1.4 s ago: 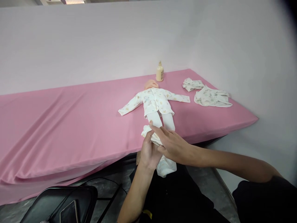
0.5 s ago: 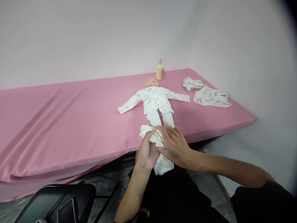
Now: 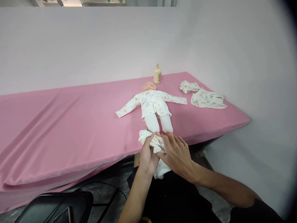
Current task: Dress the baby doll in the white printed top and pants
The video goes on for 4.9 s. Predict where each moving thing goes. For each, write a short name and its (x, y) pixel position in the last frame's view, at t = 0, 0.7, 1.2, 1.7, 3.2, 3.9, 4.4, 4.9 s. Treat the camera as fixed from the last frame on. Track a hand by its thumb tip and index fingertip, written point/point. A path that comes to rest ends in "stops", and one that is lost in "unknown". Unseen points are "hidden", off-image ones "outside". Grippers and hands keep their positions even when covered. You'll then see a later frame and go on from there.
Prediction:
white printed baby pants: (157, 149) (155, 153) (157, 153) (157, 153) (156, 143) (158, 145) (159, 152) (163, 130)
left hand: (155, 134)/(156, 133) (149, 140)/(150, 136) (150, 140)/(149, 135) (148, 142)/(147, 144) (146, 139)/(141, 130) (153, 135)/(153, 122) (153, 131)/(152, 132) (151, 120)/(146, 120)
right hand: (161, 148)/(163, 143) (158, 150)/(151, 144) (161, 148)/(155, 146) (156, 141)/(150, 138) (157, 128)/(151, 122) (175, 150)/(174, 148) (163, 157)/(165, 161) (176, 120)/(175, 122)

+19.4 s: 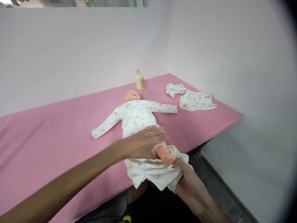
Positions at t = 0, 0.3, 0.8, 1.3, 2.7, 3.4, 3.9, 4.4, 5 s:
white printed baby pants: (157, 170) (163, 172) (167, 165) (169, 163) (170, 157) (168, 152) stops
left hand: (158, 153)/(167, 141) (163, 156)/(164, 150) (160, 147)/(164, 149) (163, 150)/(168, 142) (163, 169)/(166, 150) (164, 156)/(169, 148) (173, 163)/(168, 153) (162, 155)/(164, 157) (163, 153)/(163, 154)
right hand: (171, 156)/(165, 150) (176, 155)/(169, 149) (176, 161)/(173, 147) unknown

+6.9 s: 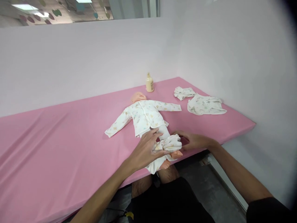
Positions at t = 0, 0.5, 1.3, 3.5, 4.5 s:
white printed baby pants: (164, 150) (163, 154) (161, 150) (154, 148) (153, 143)
left hand: (166, 152)/(163, 136) (147, 152)/(144, 153) (146, 147)/(145, 151) (132, 103)/(137, 106) unknown
right hand: (179, 148)/(172, 138) (178, 142)/(173, 140) (169, 131)/(170, 133) (140, 133)/(146, 133) (156, 125)/(158, 127)

